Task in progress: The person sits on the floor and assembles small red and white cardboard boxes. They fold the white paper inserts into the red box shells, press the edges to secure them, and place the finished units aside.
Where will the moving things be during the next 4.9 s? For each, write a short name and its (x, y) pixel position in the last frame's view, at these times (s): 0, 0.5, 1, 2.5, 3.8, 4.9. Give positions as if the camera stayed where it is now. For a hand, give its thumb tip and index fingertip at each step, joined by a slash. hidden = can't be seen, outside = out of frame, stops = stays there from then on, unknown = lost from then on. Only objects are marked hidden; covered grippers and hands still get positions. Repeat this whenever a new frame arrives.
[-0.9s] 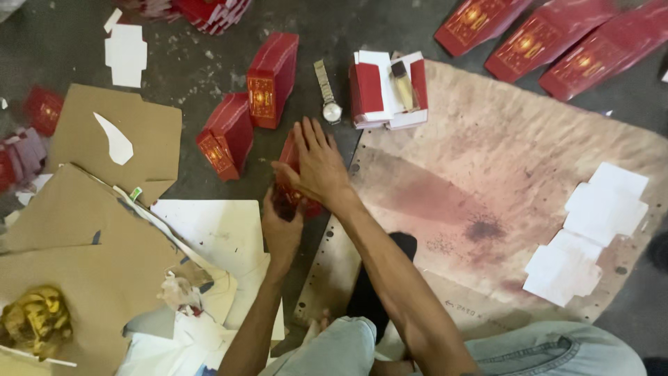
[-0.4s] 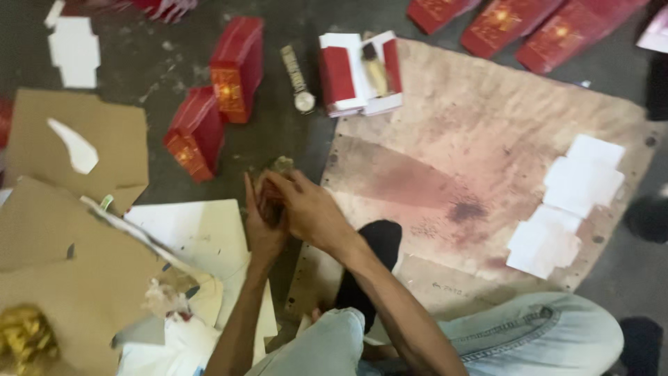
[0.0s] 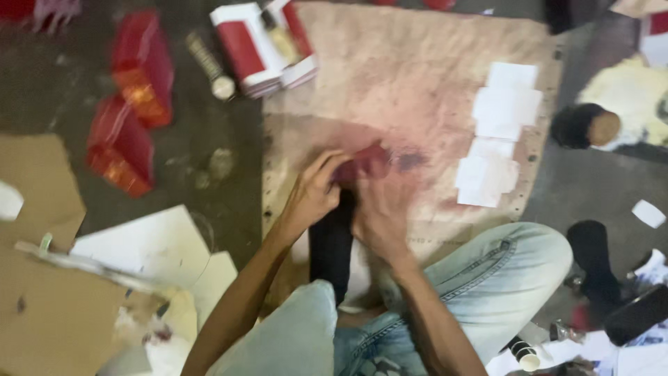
stack of flat red box blanks: (362, 165) (366, 169) (364, 191) (353, 179) (352, 186) (354, 187)
left hand: (328, 189)/(339, 164) (358, 182)/(354, 156) (357, 185)/(367, 172) (355, 201)/(334, 149) (345, 201)/(345, 163) (338, 176)/(340, 164)
right hand: (360, 203)/(358, 164) (364, 171)/(400, 126) (368, 184)/(370, 165) (357, 199)/(389, 143) (362, 205)/(395, 166) (360, 198)/(397, 161)

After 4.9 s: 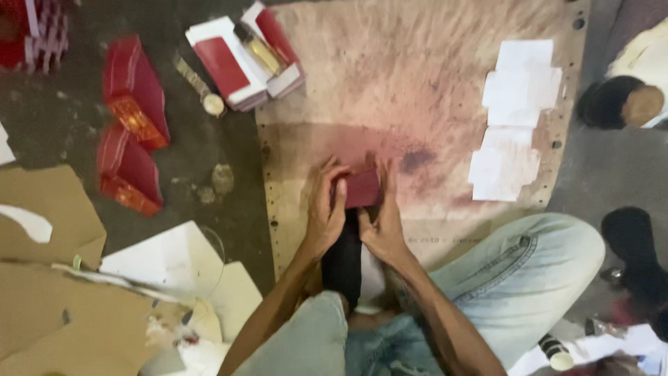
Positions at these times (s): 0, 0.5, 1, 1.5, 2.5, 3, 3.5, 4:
stack of flat red box blanks: (358, 188) (358, 187) (366, 185) (363, 198) (373, 155) (375, 149) (362, 153) (438, 125)
left hand: (340, 179)/(342, 166) (348, 184)/(346, 173) (363, 197)/(357, 176) (358, 188)/(365, 174) (341, 175)/(352, 148) (331, 176)/(348, 149) (322, 182)/(344, 147) (413, 129)/(423, 113)
right hand: (365, 200)/(401, 157) (365, 205)/(400, 151) (373, 187)/(400, 146) (365, 184)/(372, 161) (371, 163)/(370, 120) (397, 129)/(414, 88) (402, 137)/(411, 91) (423, 140)/(449, 102)

